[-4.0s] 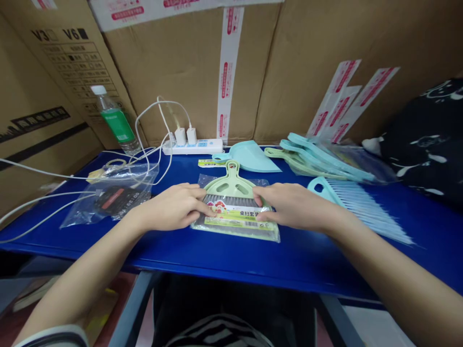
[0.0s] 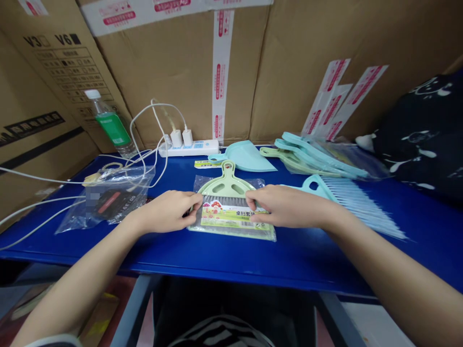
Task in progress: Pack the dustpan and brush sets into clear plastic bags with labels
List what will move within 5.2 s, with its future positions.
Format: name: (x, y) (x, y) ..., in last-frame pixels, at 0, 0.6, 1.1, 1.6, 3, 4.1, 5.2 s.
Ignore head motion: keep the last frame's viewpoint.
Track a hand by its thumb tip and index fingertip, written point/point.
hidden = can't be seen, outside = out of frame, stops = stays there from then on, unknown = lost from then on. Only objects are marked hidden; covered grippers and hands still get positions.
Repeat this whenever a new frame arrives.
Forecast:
right hand: (255, 217)/(254, 214) (253, 216)/(254, 214) (252, 215)/(254, 214) (248, 214)/(253, 214) (247, 211)/(252, 213) stops

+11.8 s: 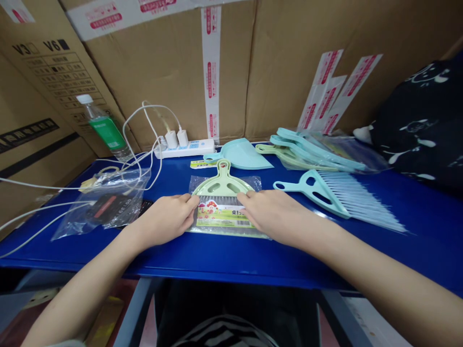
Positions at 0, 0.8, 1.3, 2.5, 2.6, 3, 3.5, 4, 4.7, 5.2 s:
right hand: (248, 210)/(241, 205) (248, 212)/(241, 205) (250, 213)/(241, 205) (258, 215)/(249, 216) (261, 213)/(249, 216) (262, 217)/(248, 216) (253, 210)/(246, 212) (251, 210)/(243, 208) stops

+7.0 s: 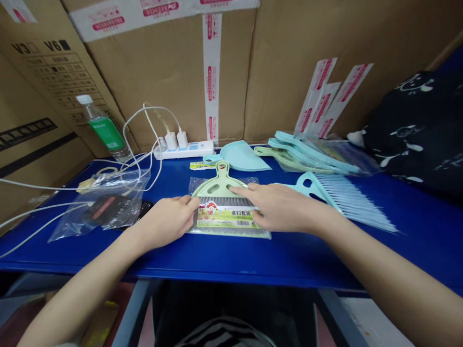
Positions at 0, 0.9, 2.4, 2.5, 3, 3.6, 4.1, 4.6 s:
bagged green dustpan and brush set: (224, 203) (231, 206) hidden hidden hidden (319, 146) stops
left hand: (191, 212)/(190, 215) (197, 222)/(194, 226) (201, 224)/(207, 229) (202, 225)/(208, 229) (202, 225)/(209, 229) (202, 225)/(209, 229) (200, 222)/(207, 226) (209, 197)/(218, 191)
right hand: (254, 210)/(229, 189) (246, 185)/(246, 182) unknown

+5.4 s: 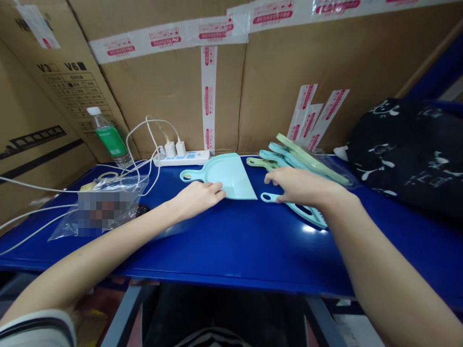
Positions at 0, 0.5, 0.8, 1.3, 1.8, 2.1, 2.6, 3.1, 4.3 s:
light blue dustpan: (227, 177) (224, 205) (225, 215) (232, 218) (234, 220) stops
light blue hand brush: (310, 211) (297, 209) (261, 222) (236, 212) (232, 220) stops
left hand: (210, 193)/(213, 197) (211, 222)/(215, 224) (199, 196)/(203, 197) (205, 195)/(208, 205) (202, 198)/(208, 204) (206, 200)/(208, 206) (206, 203)/(212, 204) (209, 204)/(211, 210) (208, 211)/(209, 213)
right hand: (276, 198)/(264, 190) (269, 195)/(264, 197) (228, 203)/(223, 199) (206, 207)/(200, 207) (213, 210)/(203, 198) (211, 214)/(201, 197) (208, 218)/(201, 193) (208, 217)/(198, 195) (209, 217)/(199, 197)

